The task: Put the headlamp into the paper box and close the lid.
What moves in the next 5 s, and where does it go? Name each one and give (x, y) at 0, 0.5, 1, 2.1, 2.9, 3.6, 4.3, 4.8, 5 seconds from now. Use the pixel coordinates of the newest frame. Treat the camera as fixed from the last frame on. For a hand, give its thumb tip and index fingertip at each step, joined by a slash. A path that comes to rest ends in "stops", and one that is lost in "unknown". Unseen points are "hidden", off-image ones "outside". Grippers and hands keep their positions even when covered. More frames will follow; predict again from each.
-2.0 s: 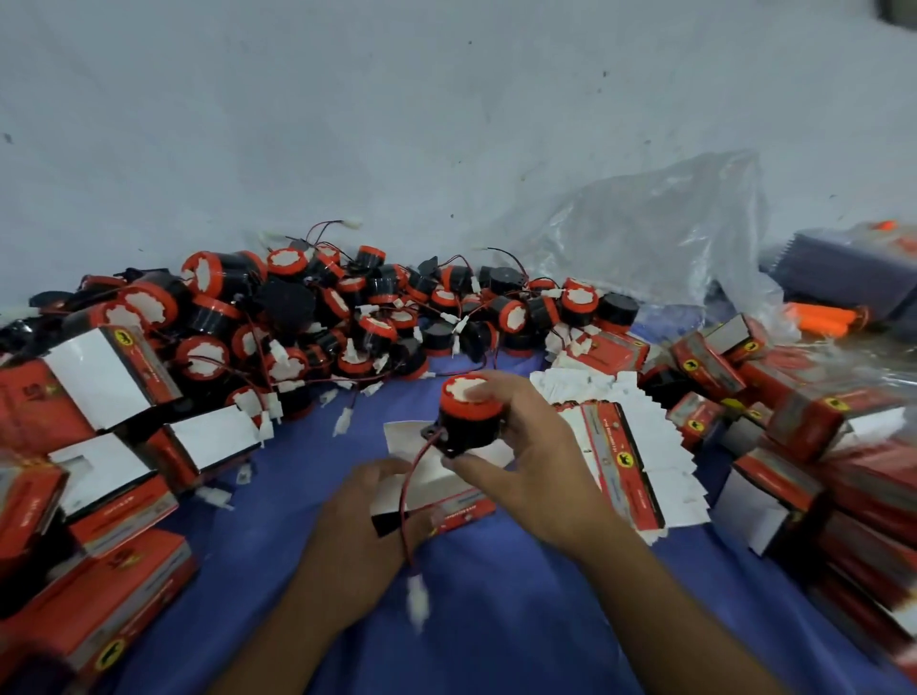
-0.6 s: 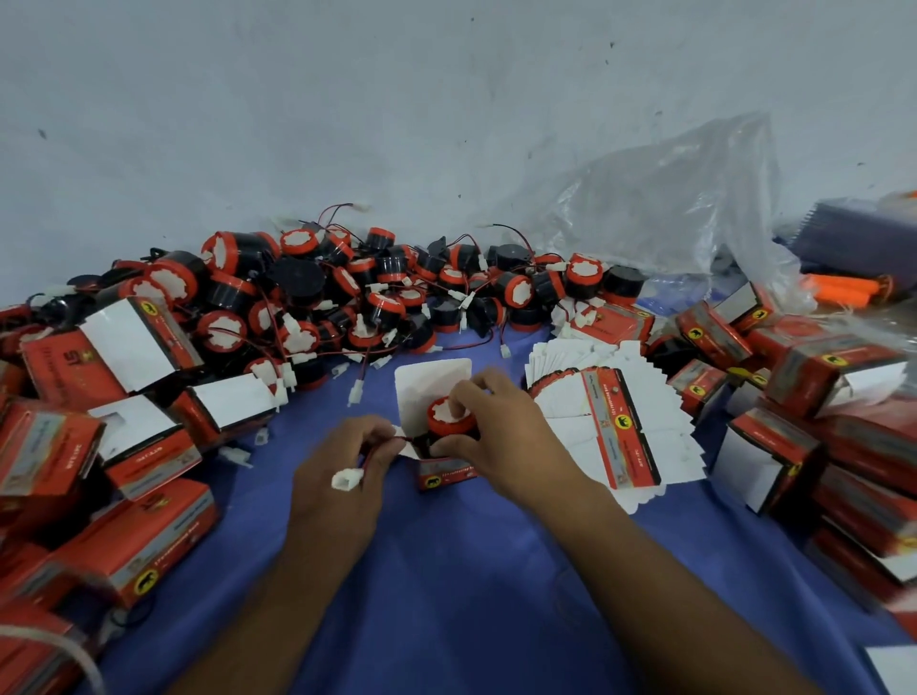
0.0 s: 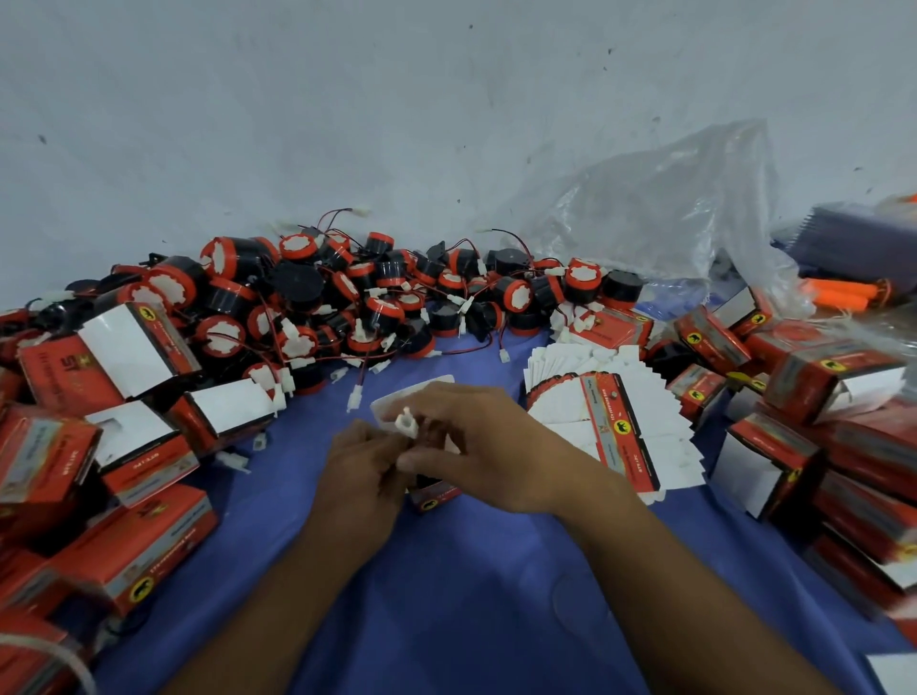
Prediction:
red and black headlamp with wire: (446, 444) (445, 454) hidden hidden hidden (466, 455) hidden hidden hidden
red paper box: (433, 480) (435, 473) (430, 479) (440, 480) (434, 473) (457, 473) stops
left hand: (392, 465)/(400, 461) (398, 451)/(394, 463) (399, 442)/(376, 416) (412, 464)/(415, 449) (414, 465)/(417, 457) (420, 463)/(416, 475) (421, 472)/(434, 451) (435, 456)/(444, 437) (424, 445)/(444, 436)
right hand: (405, 451)/(397, 420) (439, 418)/(438, 405) (406, 440)/(418, 458) (424, 462)/(428, 450) (436, 447)/(442, 460) (528, 419)/(518, 415) (457, 482)/(445, 455) (459, 453)/(439, 431) (456, 446)/(435, 432)

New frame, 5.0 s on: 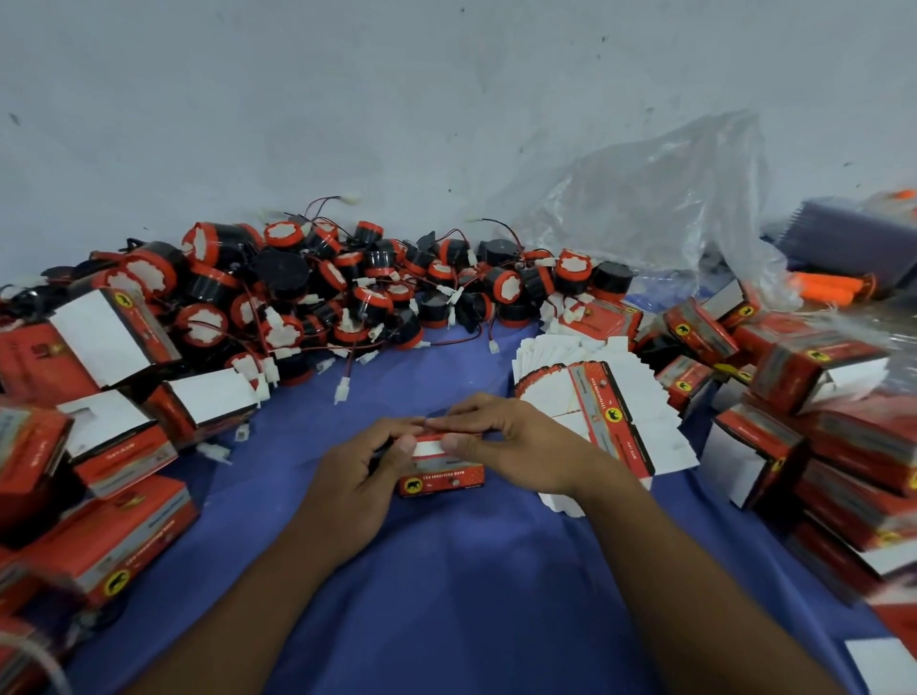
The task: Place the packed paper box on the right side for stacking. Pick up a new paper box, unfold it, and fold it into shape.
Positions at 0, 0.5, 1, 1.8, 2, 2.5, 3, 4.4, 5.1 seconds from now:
red paper box: (440, 464) (442, 455) (435, 444) (916, 350) stops
red paper box: (606, 417) (606, 417) (606, 417) (604, 425) (602, 417) (678, 389) (452, 450) (432, 458) (449, 431)
left hand: (410, 435)/(431, 426) (417, 468)/(423, 433) (353, 434)/(359, 402) (369, 454)/(388, 449) (378, 455)/(397, 449) (384, 454)/(402, 445) (494, 539)/(430, 381) (376, 427)/(371, 405) (425, 442)/(435, 417)
right hand: (443, 437)/(422, 422) (438, 446)/(420, 439) (448, 458)/(432, 414) (587, 398)/(644, 348) (606, 367)/(635, 350) (699, 316)/(709, 321) (464, 383)/(455, 391) (418, 406)/(416, 378) (435, 393)/(452, 410)

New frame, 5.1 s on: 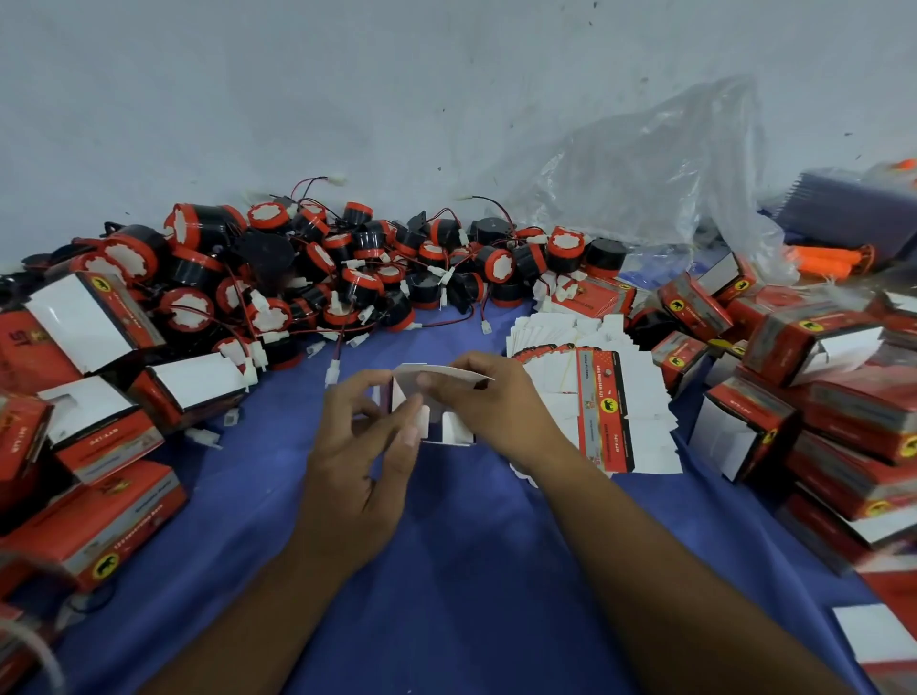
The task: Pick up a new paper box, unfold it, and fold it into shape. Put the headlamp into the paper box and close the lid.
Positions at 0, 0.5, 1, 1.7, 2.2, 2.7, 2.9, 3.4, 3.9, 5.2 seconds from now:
red paper box: (430, 407) (421, 428) (432, 426) (412, 421) (425, 399) (432, 471) (426, 480) (423, 485) (429, 482) (435, 470)
left hand: (410, 421)/(421, 396) (403, 431)/(392, 390) (438, 457)/(424, 379) (432, 445)/(394, 436) (462, 427)/(405, 353) (447, 497)/(415, 404) (450, 502)/(425, 412) (449, 498)/(426, 420) (460, 506)/(422, 417) (436, 502)/(428, 424)
right hand: (422, 372)/(441, 389) (428, 419)/(411, 376) (423, 390)/(416, 412) (392, 395)/(380, 360) (456, 320)/(381, 376) (472, 410)/(425, 394) (426, 456)/(423, 402) (441, 446)/(450, 387) (433, 444)/(438, 378) (451, 501)/(425, 417)

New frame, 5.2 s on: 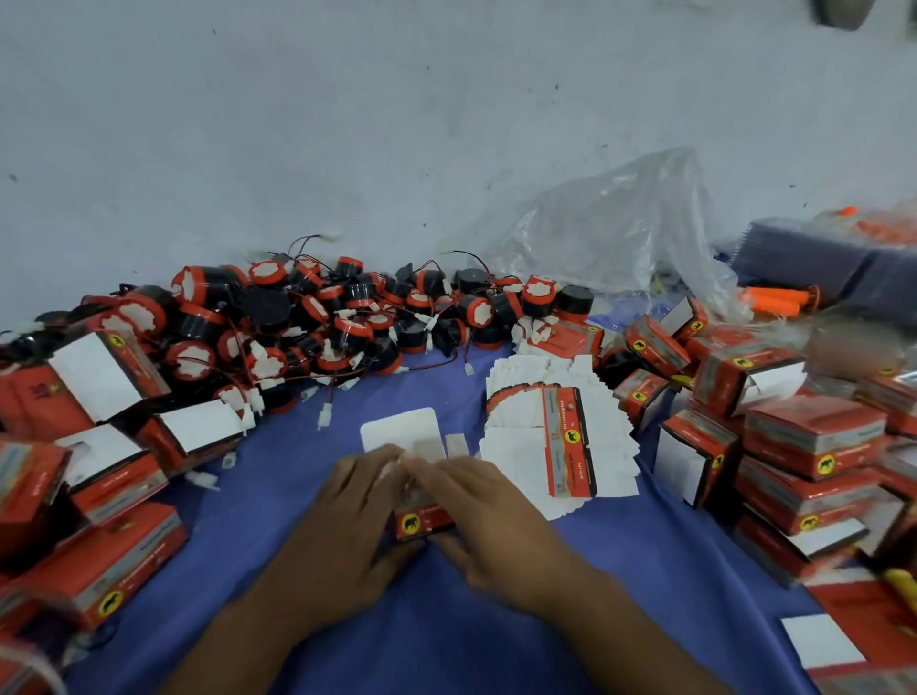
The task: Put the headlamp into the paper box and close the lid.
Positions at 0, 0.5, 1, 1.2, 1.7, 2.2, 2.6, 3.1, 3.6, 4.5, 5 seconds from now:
red paper box: (420, 502) (433, 494) (391, 484) (388, 482) (391, 485) (389, 488) (395, 486) (398, 490) (395, 490) (391, 493) (392, 485)
red and black headlamp with wire: (381, 355) (381, 355) (381, 355) (379, 352) (442, 330) (374, 457) (384, 473) (390, 480) (384, 478) (389, 481) (384, 465)
left hand: (421, 532)/(413, 459) (424, 516)/(414, 489) (395, 514)/(375, 466) (394, 511)/(370, 462) (392, 519)/(371, 469) (394, 508)/(374, 458) (394, 511)/(394, 457) (400, 500)/(401, 470) (395, 498)/(389, 476) (400, 501)/(396, 463) (397, 493)/(334, 435)
right hand: (434, 531)/(410, 453) (424, 511)/(448, 455) (387, 382)/(382, 343) (379, 378)/(371, 346) (434, 304)/(431, 321) (394, 451)/(389, 443) (422, 438)/(430, 433) (425, 411)/(430, 405) (404, 459)/(393, 454) (423, 460)/(399, 462) (423, 457)/(406, 457)

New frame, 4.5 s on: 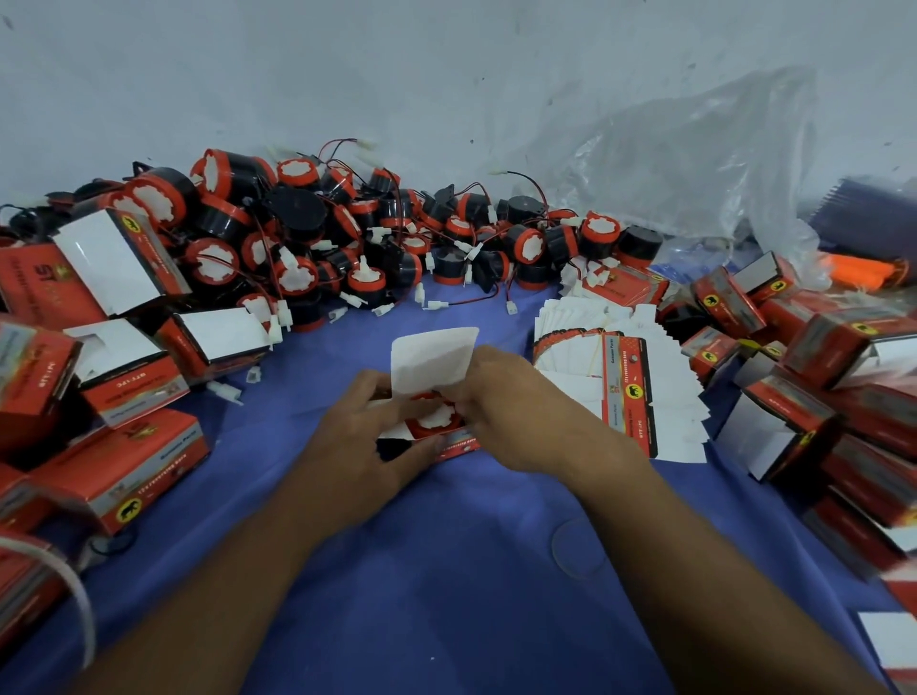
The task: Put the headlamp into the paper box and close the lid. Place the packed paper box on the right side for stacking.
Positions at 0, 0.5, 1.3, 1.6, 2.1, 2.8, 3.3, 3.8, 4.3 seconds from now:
red paper box: (434, 430) (441, 420) (442, 407) (440, 403) (446, 408) (440, 423) (443, 415) (483, 358) (888, 289)
left hand: (442, 440)/(439, 398) (441, 431)/(375, 360) (420, 404)/(419, 366) (415, 400)/(398, 379) (439, 431)/(425, 390) (411, 407)/(429, 382) (420, 451)/(428, 395) (391, 417)/(394, 375) (390, 434)/(402, 429)
right hand: (468, 398)/(439, 398) (465, 395)/(445, 393) (451, 371)/(449, 355) (445, 383)/(447, 345) (449, 424)/(429, 380) (450, 405)/(429, 385) (452, 410)/(433, 390) (480, 356)/(472, 331) (614, 372)/(671, 339)

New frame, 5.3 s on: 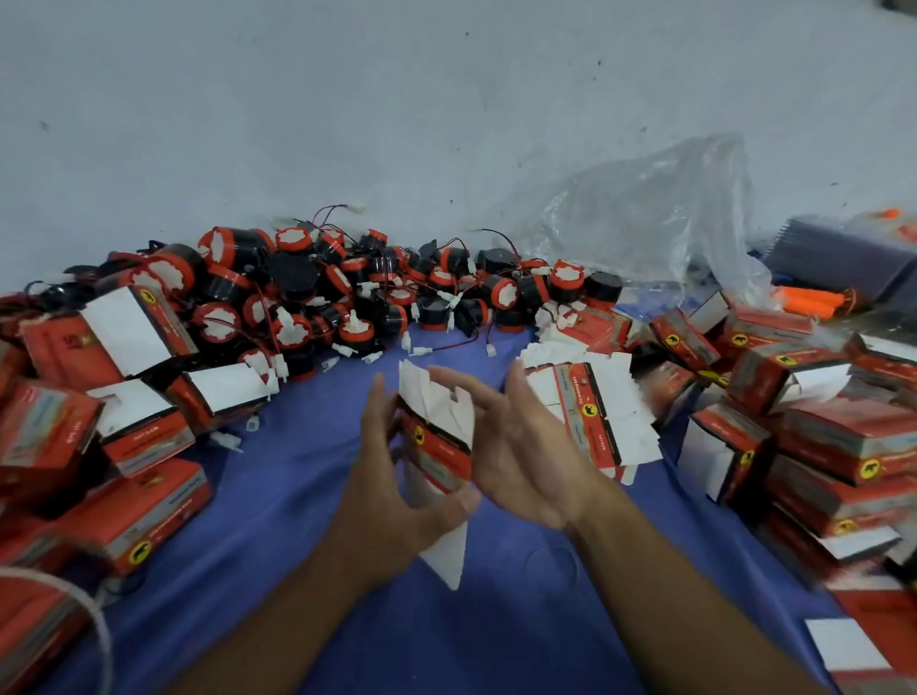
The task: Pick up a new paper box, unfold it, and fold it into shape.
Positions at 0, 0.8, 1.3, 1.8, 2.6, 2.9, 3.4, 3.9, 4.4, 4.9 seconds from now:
red paper box: (436, 451) (450, 477) (446, 512) (453, 510) (505, 468) (496, 479) (472, 447) (468, 445) (475, 457) (465, 492)
left hand: (477, 494)/(392, 374) (454, 456)/(481, 441) unknown
right hand: (484, 366)/(419, 378) (424, 459)/(452, 380) (452, 426)/(451, 420) (479, 406)/(469, 420) (514, 396)/(475, 427) (495, 398)/(479, 402) (464, 440)/(493, 390) (448, 451)/(497, 392) (451, 480)/(474, 415) (470, 473)/(466, 421)

